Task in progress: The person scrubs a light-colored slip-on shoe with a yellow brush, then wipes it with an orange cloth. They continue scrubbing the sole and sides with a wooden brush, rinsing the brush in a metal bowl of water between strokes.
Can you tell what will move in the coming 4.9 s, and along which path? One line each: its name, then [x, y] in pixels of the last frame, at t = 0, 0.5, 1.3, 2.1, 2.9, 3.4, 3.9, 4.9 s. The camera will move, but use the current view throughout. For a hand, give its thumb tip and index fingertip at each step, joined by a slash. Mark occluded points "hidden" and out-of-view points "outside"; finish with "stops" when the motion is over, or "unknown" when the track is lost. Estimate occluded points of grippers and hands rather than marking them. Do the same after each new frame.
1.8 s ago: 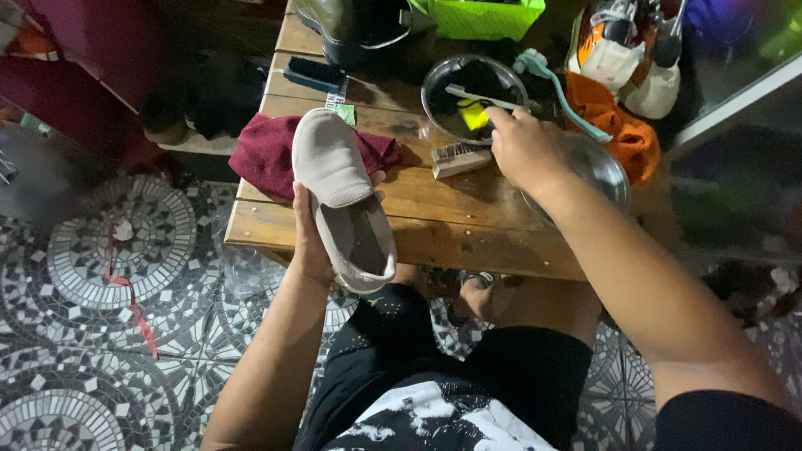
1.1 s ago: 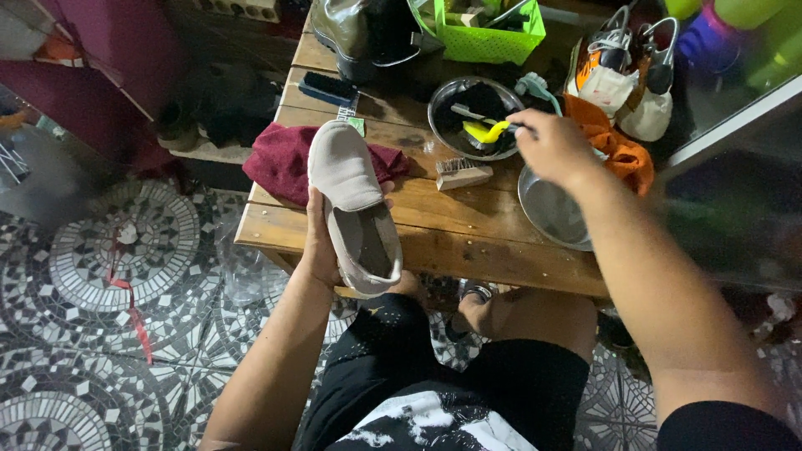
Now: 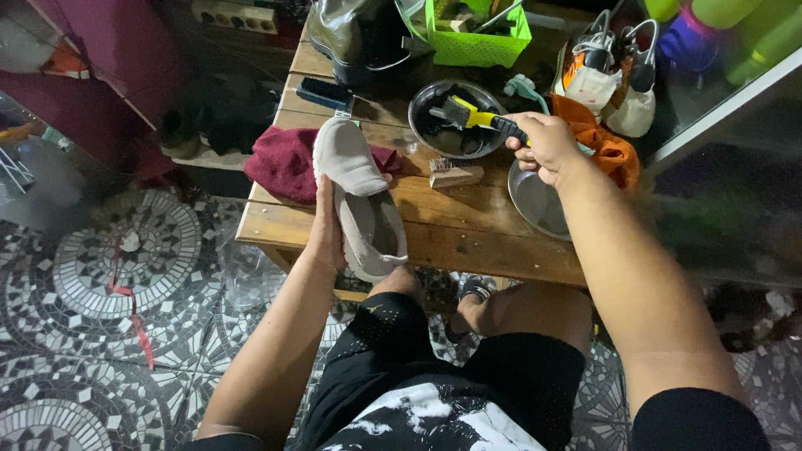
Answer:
light beige slip-on shoe: [358, 197] [365, 184] [376, 184] [381, 181] [374, 189] [378, 188] [375, 190] [376, 179]
yellow brush with black grip: [482, 119] [423, 204] [403, 178] [404, 200] [492, 202] [465, 134] [470, 117] [412, 213]
left hand: [323, 176]/[367, 171] [328, 165]/[381, 162] [359, 166]/[394, 171] [354, 154]/[389, 158] [330, 159]/[399, 165] [334, 170]/[386, 161] [330, 174]/[401, 170] [356, 164]/[385, 157]
right hand: [516, 119]/[503, 114] [471, 204]/[454, 195] [411, 196]/[401, 166] [420, 221]/[412, 201] [530, 237]/[522, 214] [482, 133]/[472, 126] [509, 120]/[496, 115] [428, 236]/[419, 210]

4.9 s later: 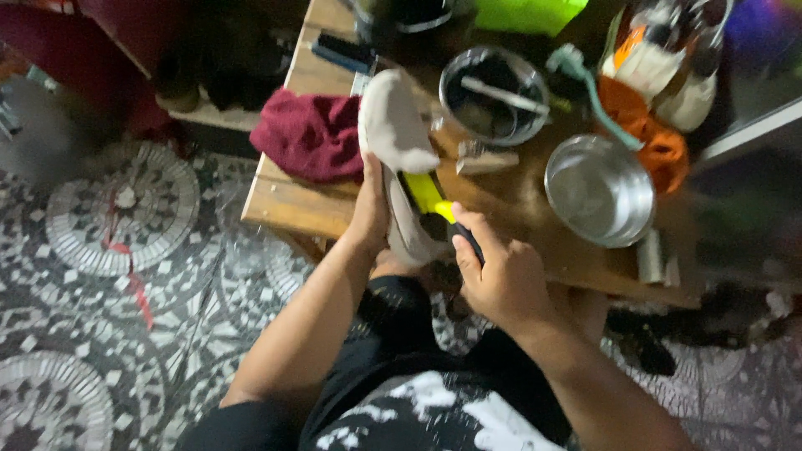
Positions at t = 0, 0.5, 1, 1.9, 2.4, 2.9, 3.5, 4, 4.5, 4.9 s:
light beige slip-on shoe: [401, 165] [418, 173] [442, 197] [435, 191] [432, 193] [430, 186] [423, 182] [408, 178] [422, 200] [408, 199]
yellow brush with black grip: [441, 210] [455, 207] [487, 225] [481, 210] [464, 199] [471, 174] [466, 187] [477, 251] [615, 249] [579, 244]
left hand: [381, 149]/[410, 139] [404, 148]/[419, 144] [427, 174]/[439, 172] [413, 174]/[428, 151] [421, 163]/[437, 152] [420, 159]/[428, 149] [415, 165]/[439, 156] [378, 161]/[410, 146] [369, 184]/[444, 204] [344, 200]/[441, 208]
right hand: [457, 238]/[449, 207] [476, 231]/[471, 208] [504, 243]/[497, 222] [487, 228]/[486, 201] [480, 220]/[473, 192] [478, 192]/[475, 167] [470, 207]/[468, 177] [524, 293]/[508, 251] [632, 299]/[600, 267] [596, 283]/[568, 258]

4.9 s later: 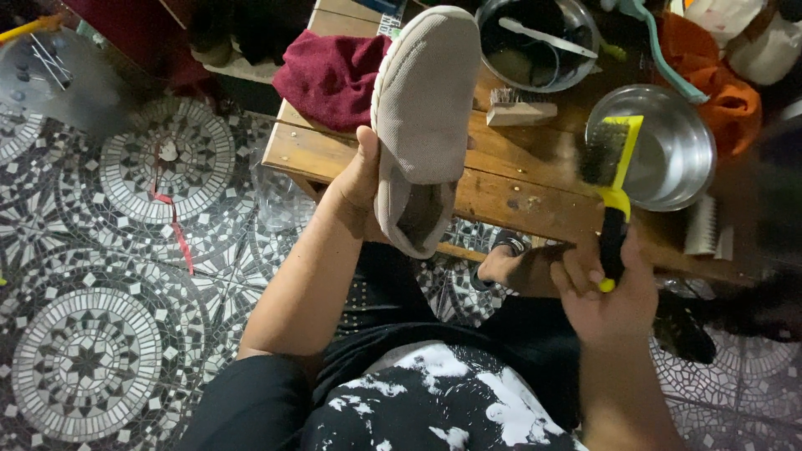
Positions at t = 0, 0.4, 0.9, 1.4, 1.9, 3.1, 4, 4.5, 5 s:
light beige slip-on shoe: [424, 135] [424, 134] [406, 148] [399, 146] [380, 140] [431, 155] [437, 157] [442, 159] [452, 161]
yellow brush with black grip: [614, 194] [617, 189] [554, 51] [530, 54] [580, 29] [424, 138] [428, 145] [436, 149] [458, 157]
left hand: [354, 132]/[460, 149] [383, 162]/[431, 169] [413, 110]/[379, 107] [383, 225]/[326, 157] [350, 168]/[313, 115] [382, 165]/[392, 107] [387, 167]/[393, 106] [390, 169]/[400, 113] [390, 168]/[397, 114]
right hand: [628, 238]/[599, 210] [639, 232]/[606, 207] [587, 73]/[583, 39] [545, 66]/[541, 52] [602, 40]/[597, 34] [449, 157]/[434, 136] [461, 163]/[443, 142] [471, 171]/[452, 146] [500, 174]/[478, 153]

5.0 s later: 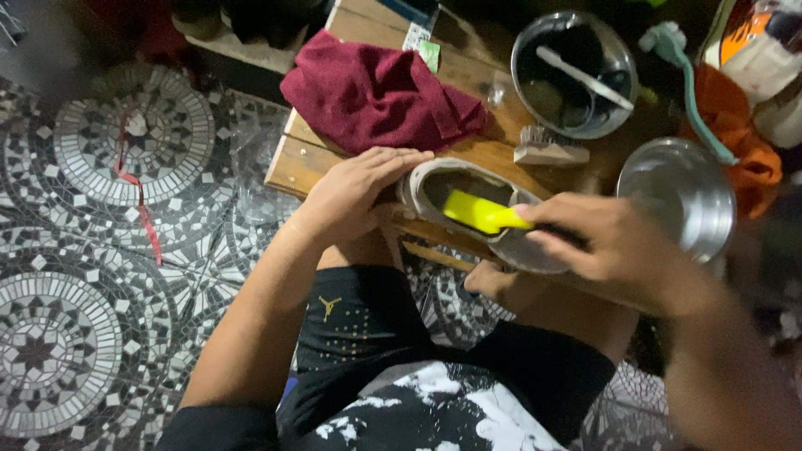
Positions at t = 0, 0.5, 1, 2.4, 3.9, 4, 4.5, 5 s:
light beige slip-on shoe: [482, 213] [486, 214] [476, 208] [515, 234] [515, 234] [463, 201] [454, 200] [463, 201]
yellow brush with black grip: [495, 217] [503, 206] [463, 194] [676, 281] [552, 253] [499, 230] [455, 208] [489, 200]
left hand: [416, 216]/[430, 158] [412, 215]/[433, 160] [411, 213]/[424, 162] [401, 200]/[397, 203] [424, 248]/[389, 130] [413, 227]/[392, 131] [403, 229]/[417, 147] [405, 227]/[415, 154]
right hand: [541, 244]/[517, 215] [537, 227]/[523, 200] [487, 210]/[481, 198] [703, 331]/[683, 299] [582, 295]/[579, 258] [526, 261]/[514, 229] [477, 221]/[469, 208] [516, 209]/[511, 196]

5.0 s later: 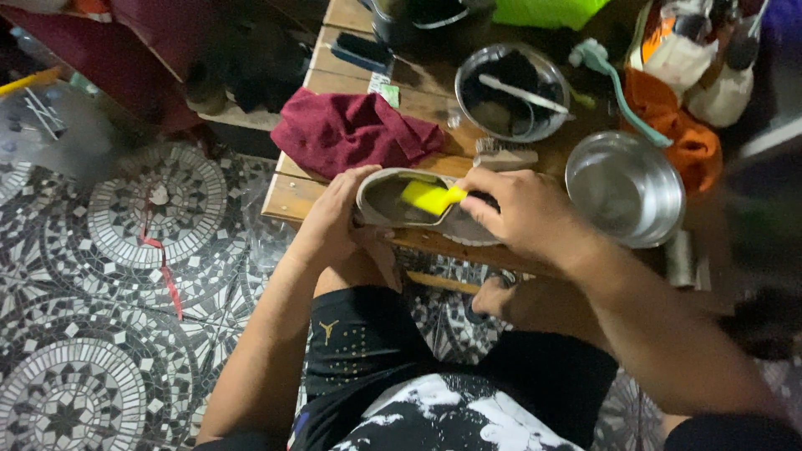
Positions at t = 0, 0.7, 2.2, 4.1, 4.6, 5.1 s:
light beige slip-on shoe: [432, 207] [433, 210] [451, 211] [466, 213] [469, 216] [448, 295]
yellow brush with black grip: [445, 197] [458, 213] [549, 82] [542, 91] stops
orange cloth: [677, 132] [677, 132] [677, 132] hidden hidden [532, 196]
left hand: [385, 235]/[383, 171] [385, 237]/[384, 174] [407, 248]/[390, 187] [422, 256]/[389, 189] [425, 265]/[410, 196] [429, 292]/[372, 195]
right hand: [467, 200]/[464, 191] [480, 217]/[469, 208] [586, 76]/[587, 61] unknown

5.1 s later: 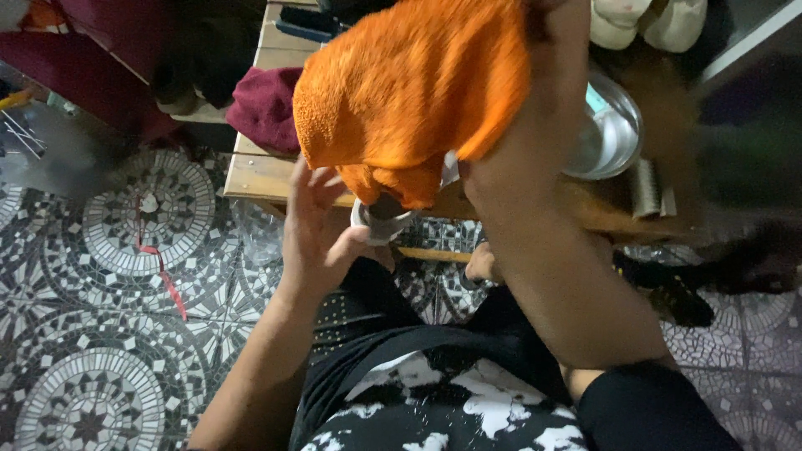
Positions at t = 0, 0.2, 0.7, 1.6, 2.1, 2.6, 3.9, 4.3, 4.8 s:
light beige slip-on shoe: [386, 219] [386, 219] [440, 151] [423, 170] [427, 164] [409, 191] [395, 156] [400, 156] [377, 166]
orange cloth: [414, 94] [375, 157] [401, 165] [361, 209] [388, 184] [384, 185] [386, 196] [397, 179] [377, 207]
left hand: [379, 235]/[313, 147] [369, 207]/[309, 138] [423, 212]/[404, 190] [408, 209]/[384, 233] [396, 229]/[407, 180] [370, 186]/[374, 182] [387, 180]/[379, 156] [400, 191]/[382, 168] [386, 207]/[376, 206]
right hand: outside [421, 126]/[437, 126] [469, 162]/[487, 117] [478, 133]/[475, 118] [470, 131]/[475, 115] [422, 203]/[423, 206] [421, 158]/[422, 143] [413, 225]/[406, 182] [395, 215]/[383, 181]

